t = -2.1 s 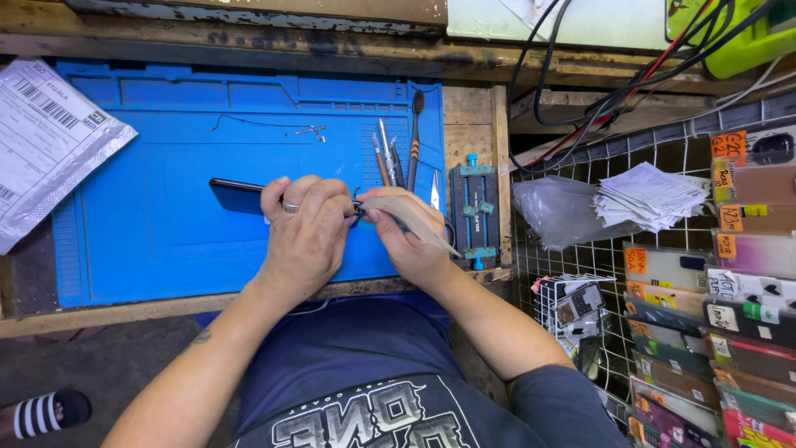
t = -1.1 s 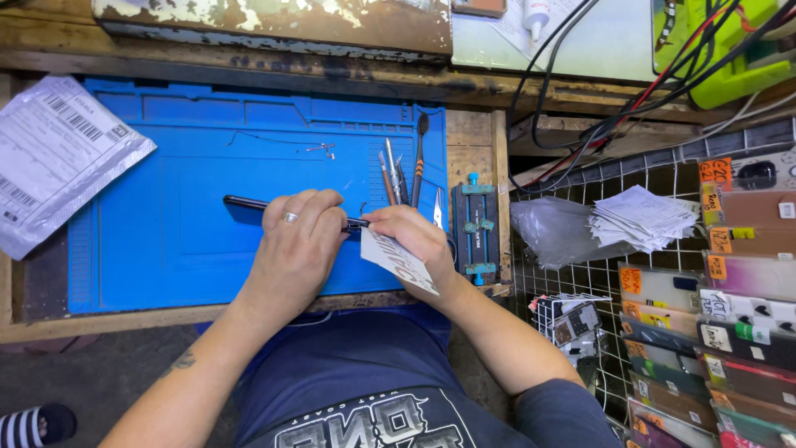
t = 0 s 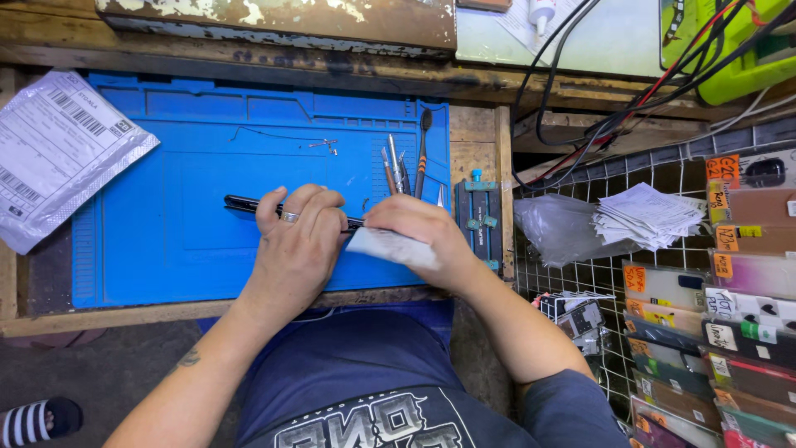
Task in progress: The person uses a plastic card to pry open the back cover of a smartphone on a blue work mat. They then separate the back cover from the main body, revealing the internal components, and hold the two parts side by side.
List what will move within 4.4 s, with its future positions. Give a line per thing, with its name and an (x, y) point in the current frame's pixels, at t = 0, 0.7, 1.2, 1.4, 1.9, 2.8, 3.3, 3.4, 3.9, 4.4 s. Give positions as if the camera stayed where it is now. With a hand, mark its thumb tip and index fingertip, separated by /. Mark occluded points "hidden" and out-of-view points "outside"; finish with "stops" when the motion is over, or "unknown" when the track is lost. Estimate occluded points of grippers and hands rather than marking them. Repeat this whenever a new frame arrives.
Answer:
black smartphone: (298, 214) (298, 216) (319, 236) (316, 233) (257, 221) (251, 227) (258, 227) (252, 227) (235, 215) (284, 218)
translucent plastic card with printed lettering: (392, 248) (346, 282) (400, 267) (417, 261) (377, 223) (375, 228) (381, 228) (378, 226) (370, 213) (404, 239)
left hand: (339, 228)/(338, 223) (348, 243)/(341, 226) (350, 256)/(345, 244) (348, 257)/(344, 247) (279, 253)/(281, 244) (270, 256)/(276, 238) (278, 251)/(287, 237) (274, 251)/(283, 239) (283, 241)/(285, 215) (330, 234)/(333, 223)
right hand: (379, 246)/(371, 224) (366, 253)/(360, 227) (386, 254)/(382, 245) (387, 252)/(384, 243) (346, 225)/(342, 208) (338, 225)/(333, 211) (340, 225)/(337, 213) (337, 224)/(334, 213) (331, 214)/(320, 207) (363, 229)/(360, 220)

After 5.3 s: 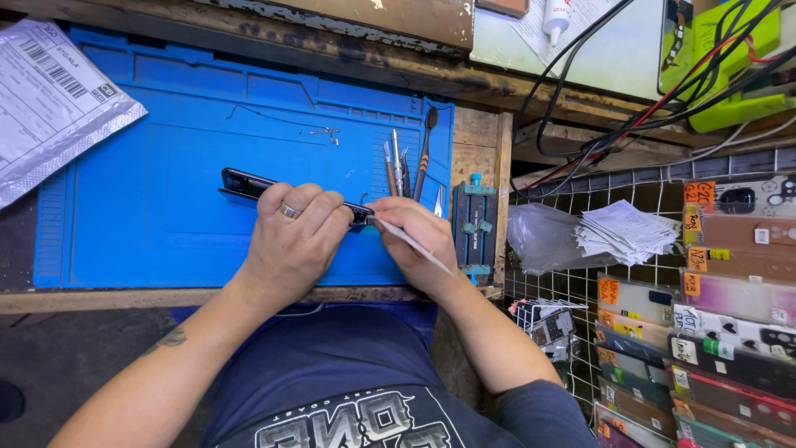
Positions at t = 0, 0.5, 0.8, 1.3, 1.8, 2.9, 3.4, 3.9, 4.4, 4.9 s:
translucent plastic card with printed lettering: (413, 245) (408, 239) (404, 232) (395, 228) (404, 222) (406, 182) (427, 176) stops
left hand: (342, 224)/(347, 214) (342, 224)/(344, 216) (342, 225)/(344, 219) (343, 221)/(344, 215) (346, 224)/(345, 218) (341, 227)/(334, 215) (342, 226)/(329, 217) (343, 229)/(332, 216) (344, 228)/(334, 217) (341, 226)/(345, 212)
right hand: (375, 224)/(378, 216) (373, 225)/(373, 219) (374, 222)/(375, 216) (370, 224)/(368, 213) (377, 221)/(376, 215) (416, 225)/(396, 207) (354, 228)/(351, 222) (378, 225)/(368, 216) (375, 229)/(354, 224) (396, 221)/(386, 208)

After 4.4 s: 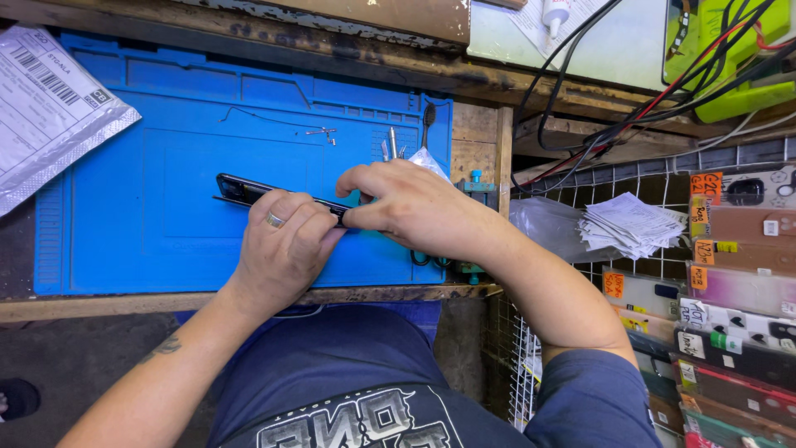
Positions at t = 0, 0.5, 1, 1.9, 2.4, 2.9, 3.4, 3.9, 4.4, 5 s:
left hand: (343, 229)/(331, 218) (340, 228)/(343, 213) (333, 230)/(342, 219) (333, 232)/(341, 220) (332, 232)/(340, 223) (333, 232)/(339, 222) (333, 230)/(341, 221) (333, 230)/(340, 220) (338, 230)/(342, 219) (335, 231)/(347, 212)
right hand: (374, 230)/(353, 225) (395, 221)/(385, 208) (380, 236)/(363, 227) (404, 227)/(401, 221) (371, 232)/(356, 215) (359, 217)/(358, 210) (356, 211)/(360, 204) (361, 219)/(357, 213) (356, 204)/(365, 195) (432, 234)/(427, 227)

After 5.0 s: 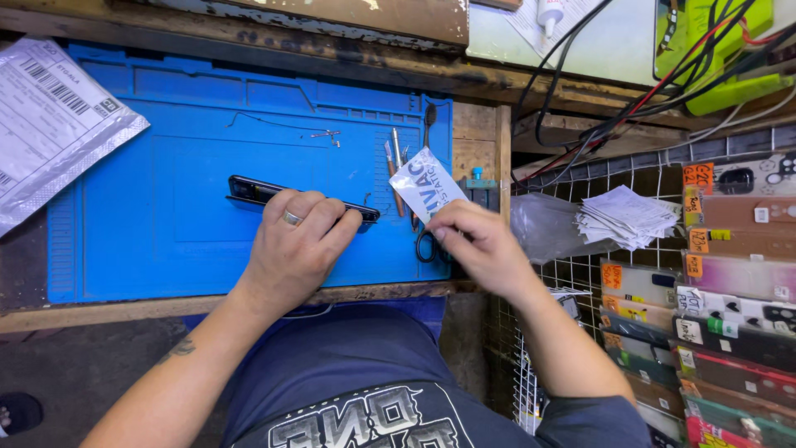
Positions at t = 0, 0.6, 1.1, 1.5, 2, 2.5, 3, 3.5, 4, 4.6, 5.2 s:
black smartphone: (302, 204) (315, 202) (317, 195) (320, 195) (320, 198) (318, 200) (309, 203) (308, 204) (306, 209) (303, 219) (304, 222)
translucent plastic card with printed lettering: (429, 188) (429, 188) (429, 188) (429, 188) (429, 188) (429, 188) (427, 189) (455, 209) (445, 233) (432, 261) (404, 287)
left hand: (343, 233)/(354, 213) (356, 226)/(357, 219) (361, 217)/(357, 211) (363, 224)/(361, 209) (368, 223)/(366, 212) (361, 230)/(360, 213) (347, 222)/(354, 213) (345, 231)/(352, 218) (345, 239)/(357, 219) (343, 246)/(354, 231) (345, 248)/(353, 233)
right hand: (438, 232)/(432, 226) (427, 301)/(421, 294) (454, 332)/(441, 327) (477, 320)/(478, 317) (555, 235)/(554, 227) (430, 240)/(422, 225) (436, 209)/(455, 175) (456, 222)/(452, 202) (421, 240)/(423, 220) (400, 245)/(402, 230) (379, 265)/(386, 238)

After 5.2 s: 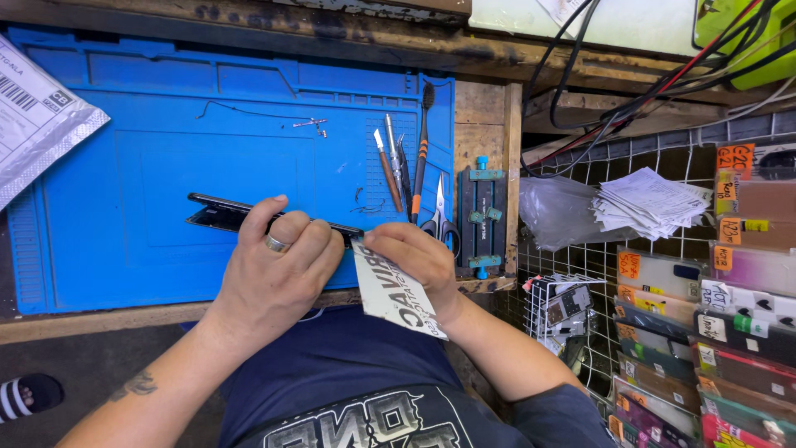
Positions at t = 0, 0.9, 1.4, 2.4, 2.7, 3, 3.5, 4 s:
left hand: (324, 254)/(334, 237) (320, 249)/(330, 243) (318, 251)/(326, 245) (323, 256)/(324, 250) stops
right hand: (365, 271)/(371, 241) (364, 263)/(371, 237) (358, 266)/(367, 239) (365, 248)/(368, 240) (369, 256)/(374, 241) (362, 258)/(367, 239) stops

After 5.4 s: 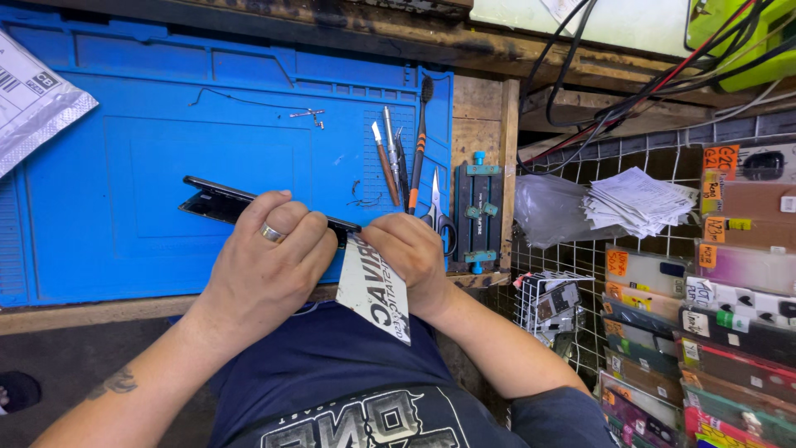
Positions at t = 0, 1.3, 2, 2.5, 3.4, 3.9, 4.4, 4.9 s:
black smartphone: (271, 217) (267, 216) (268, 219) (270, 216) (275, 188) (288, 177) (277, 165) (280, 174)
translucent plastic card with printed lettering: (373, 289) (396, 278) (366, 284) (378, 266) (379, 193) (392, 146) (395, 114) (382, 124)
left hand: (317, 253)/(321, 239) (316, 254)/(317, 245) (319, 254)/(317, 247) (314, 254)/(313, 249) (312, 205)/(315, 200) (321, 175)/(328, 159) (291, 152)/(294, 137) (293, 165)/(294, 147)
right hand: (354, 258)/(363, 233) (359, 253)/(362, 232) (350, 255)/(359, 238) (352, 253)/(355, 235) (358, 228)/(364, 217) (365, 201)/(363, 197) (362, 170)/(360, 154) (370, 183)/(366, 163)

